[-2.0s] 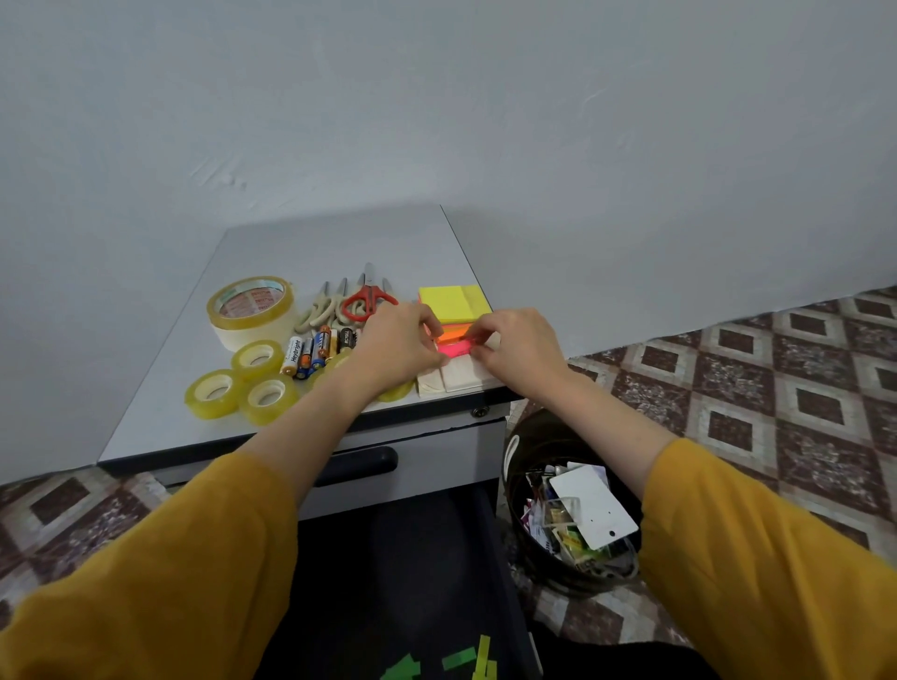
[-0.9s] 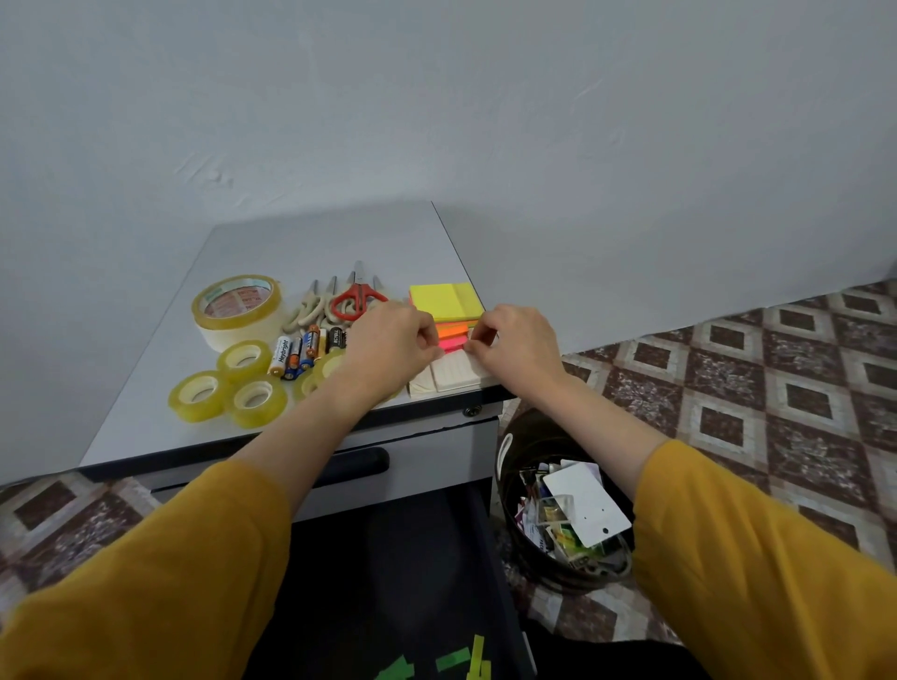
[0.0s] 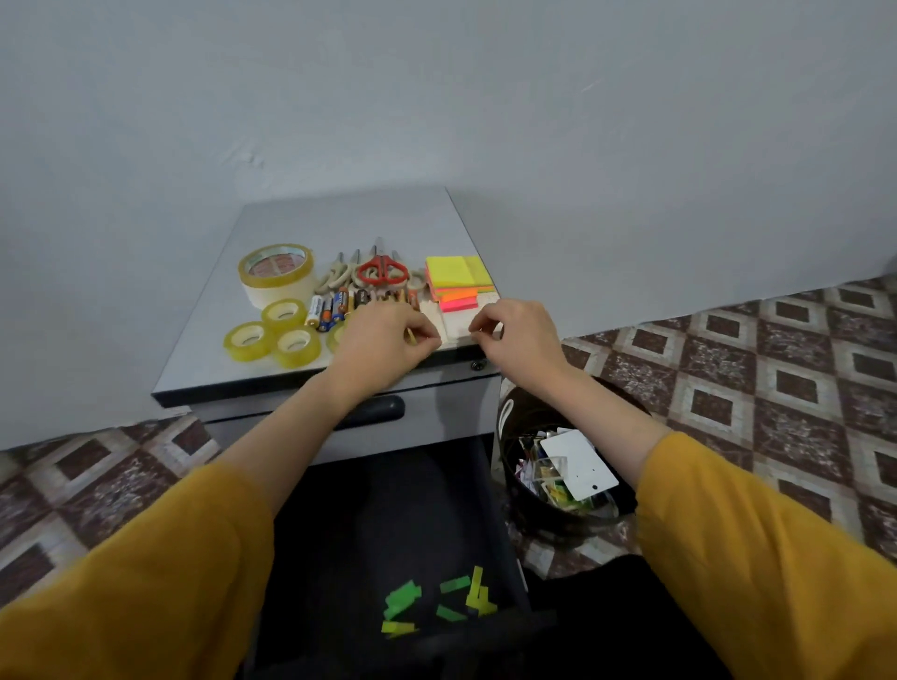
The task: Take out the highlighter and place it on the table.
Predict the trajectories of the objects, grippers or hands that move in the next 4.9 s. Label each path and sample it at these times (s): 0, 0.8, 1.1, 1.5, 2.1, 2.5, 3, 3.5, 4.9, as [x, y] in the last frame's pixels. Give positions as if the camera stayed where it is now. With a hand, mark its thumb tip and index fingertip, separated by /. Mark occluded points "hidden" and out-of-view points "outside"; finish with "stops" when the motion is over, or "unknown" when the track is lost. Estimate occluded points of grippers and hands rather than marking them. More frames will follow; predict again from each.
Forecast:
green sticky note strips: [402, 596] [402, 596] [402, 596] [413, 583] [414, 541] [417, 511] [439, 514] [435, 518] [415, 497]
left hand: [435, 334]/[436, 337] [378, 535]/[381, 535] [391, 555]/[397, 559] [418, 589]/[410, 562] [415, 543]/[410, 539] [413, 513]/[413, 506] [414, 551]/[415, 547] [394, 585]/[393, 586] [413, 502]/[410, 497]
right hand: [476, 328]/[470, 328] [426, 525]/[410, 528] [428, 535]/[421, 538] [424, 530]/[418, 537] [432, 525]/[426, 530] [422, 503]/[417, 509] [437, 509]/[436, 505] [432, 513]/[428, 508] [421, 499]/[426, 487]

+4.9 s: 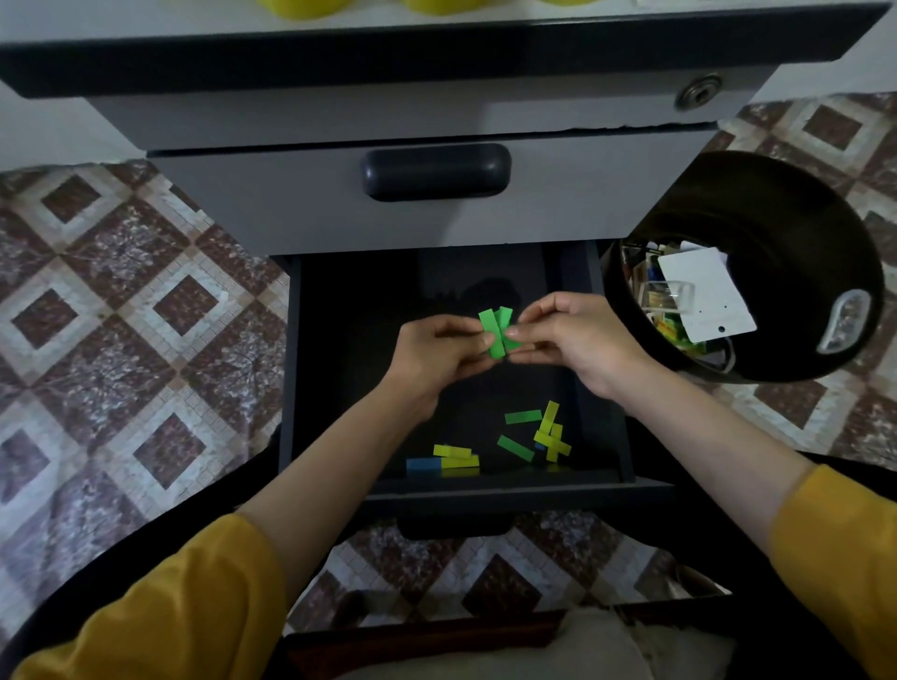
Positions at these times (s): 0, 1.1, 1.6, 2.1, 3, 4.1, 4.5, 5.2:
green sticky note strips: [496, 331] [475, 349] [461, 359] [466, 359] [463, 356] [488, 331] [494, 324] [486, 344]
left hand: [492, 337]/[489, 330] [479, 350]/[474, 344] [461, 359]/[457, 355] [467, 360]/[464, 355] [467, 359]/[466, 354] [488, 336]/[483, 331] [487, 332]/[490, 327] [471, 370]/[478, 343]
right hand: [506, 336]/[517, 322] [515, 359]/[505, 356] [527, 415]/[516, 409] [513, 447]/[515, 447] [506, 406]/[501, 403] [491, 317]/[483, 316] [495, 321]/[484, 310] [489, 342]/[500, 324]

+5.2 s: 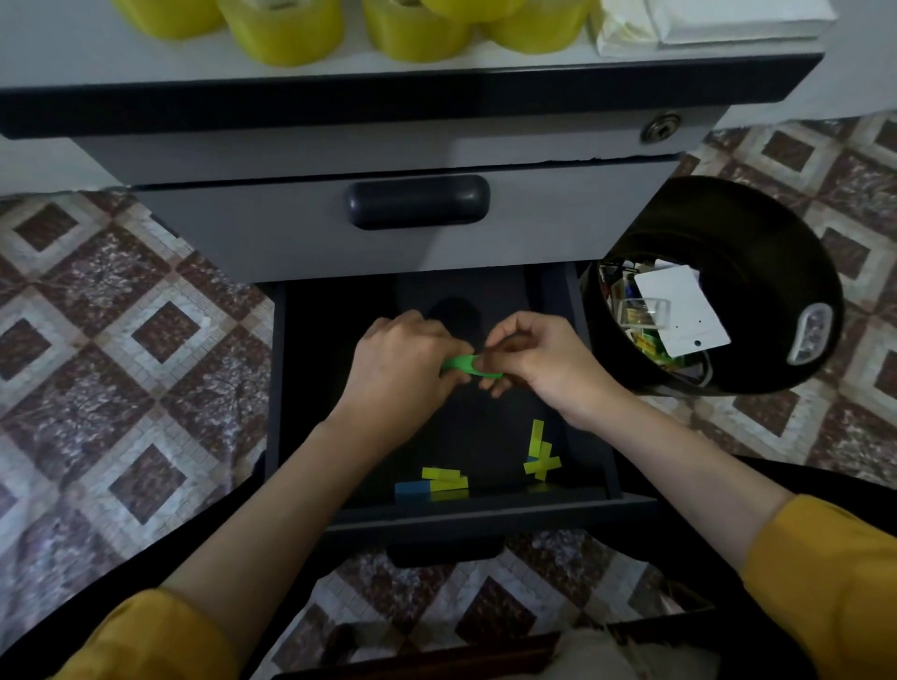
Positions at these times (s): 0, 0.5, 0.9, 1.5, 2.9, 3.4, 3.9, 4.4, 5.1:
green sticky note strips: [471, 366] [463, 357] [459, 352] [461, 356] [484, 303] [657, 100] outside outside outside
left hand: [457, 391]/[464, 365] [456, 360]/[455, 339] [446, 370]/[444, 349] [457, 370]/[453, 345] [482, 309]/[480, 262] [607, 181]/[562, 61] [520, 151]/[515, 57] [535, 151]/[527, 57] [539, 178]/[528, 106]
right hand: [474, 364]/[485, 347] [467, 366]/[465, 326] [492, 356]/[480, 351] [471, 369]/[464, 342] [532, 317]/[510, 299] [735, 118]/[717, 88] outside outside outside

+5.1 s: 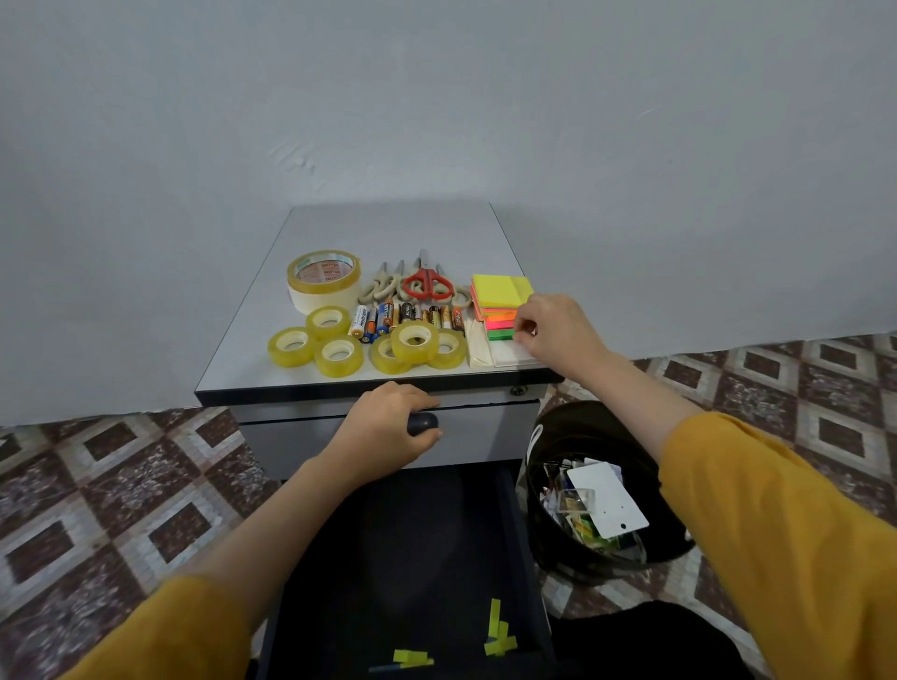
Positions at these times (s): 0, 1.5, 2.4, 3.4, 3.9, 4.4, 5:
yellow sticky note strips: [412, 658] [412, 658] hidden [436, 569] [434, 545] [411, 534] [415, 541]
left hand: [445, 420]/[442, 388] [402, 635]/[408, 629] [407, 657]/[416, 662] [437, 579]/[436, 574] [436, 546]/[439, 542] [412, 534]/[415, 533] [419, 539]/[422, 538]
right hand: [522, 327]/[518, 334] [436, 531]/[430, 532] [424, 549]/[418, 547] [443, 546]/[441, 546] [442, 544]/[438, 538] [475, 590]/[462, 600] [497, 592]/[489, 606]

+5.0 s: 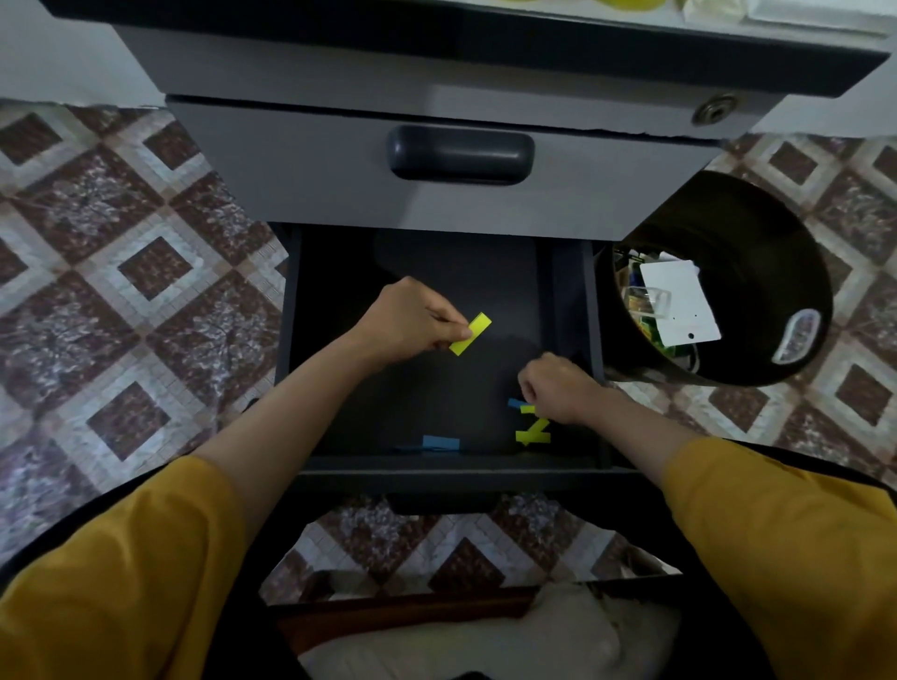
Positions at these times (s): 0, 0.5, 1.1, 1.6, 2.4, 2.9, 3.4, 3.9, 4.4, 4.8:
yellow sticky note strips: [469, 334] [472, 337] [474, 340] [475, 343] [474, 275] [460, 281] [472, 289] [475, 297] [462, 308] [465, 305]
blue sticky note strip: [516, 402] [501, 401] stops
left hand: [471, 330]/[473, 328] [471, 332]/[474, 333] [474, 336]/[477, 337] [477, 338]/[478, 339] [472, 274]/[475, 274] [458, 279]/[453, 277] [464, 292]/[465, 291] [458, 313]/[469, 241] [466, 297]/[471, 286] [469, 296]/[469, 291]
right hand: [542, 389]/[530, 400] [520, 397]/[502, 394] [527, 406]/[519, 405] [520, 417]/[513, 411] [483, 328]/[492, 323] [503, 289]/[500, 268] [472, 286]/[468, 280] [476, 298]/[471, 277] [461, 328]/[463, 300] [469, 315]/[468, 286]

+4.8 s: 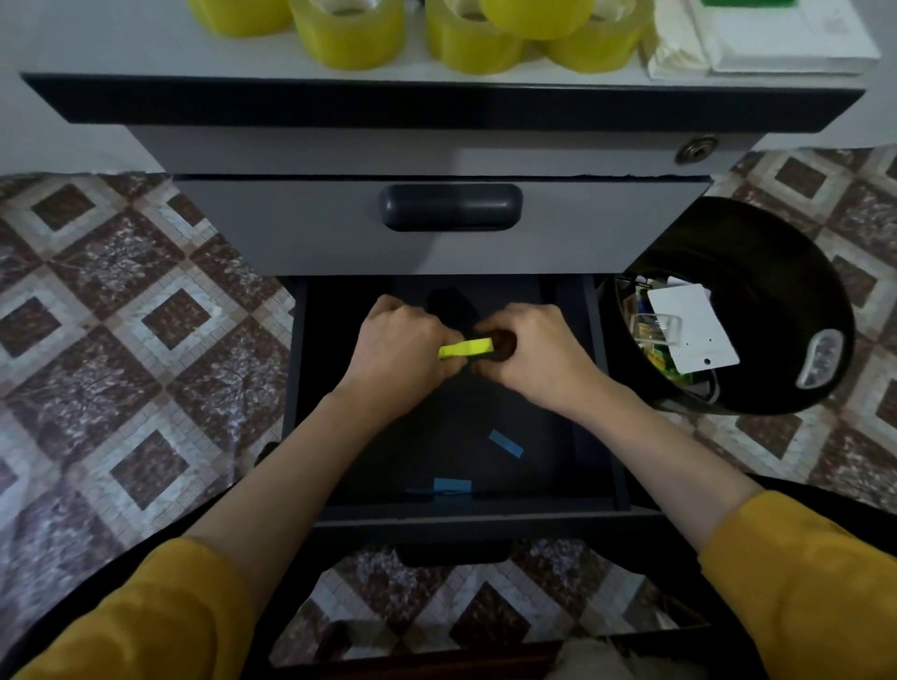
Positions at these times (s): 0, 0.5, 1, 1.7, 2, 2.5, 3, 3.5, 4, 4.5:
yellow sticky note strips: [465, 348] [463, 351] [465, 357] [471, 353] [473, 358] [475, 352] [479, 352] [473, 356] [474, 353] [503, 340]
left hand: [468, 339]/[470, 332] [468, 342]/[467, 335] [473, 351]/[473, 339] [453, 364]/[465, 336] [441, 352]/[466, 342] [447, 338]/[467, 318] [457, 345]/[472, 322] [469, 358]/[479, 335] [466, 352]/[474, 340] [499, 344]/[506, 316]
right hand: [470, 357]/[469, 328] [489, 361]/[489, 352] [476, 361]/[467, 338] [487, 359]/[476, 349] [487, 361]/[474, 347] [489, 357]/[477, 342] [490, 358]/[479, 345] [487, 361]/[475, 348] [493, 358]/[484, 351] [547, 352]/[524, 349]

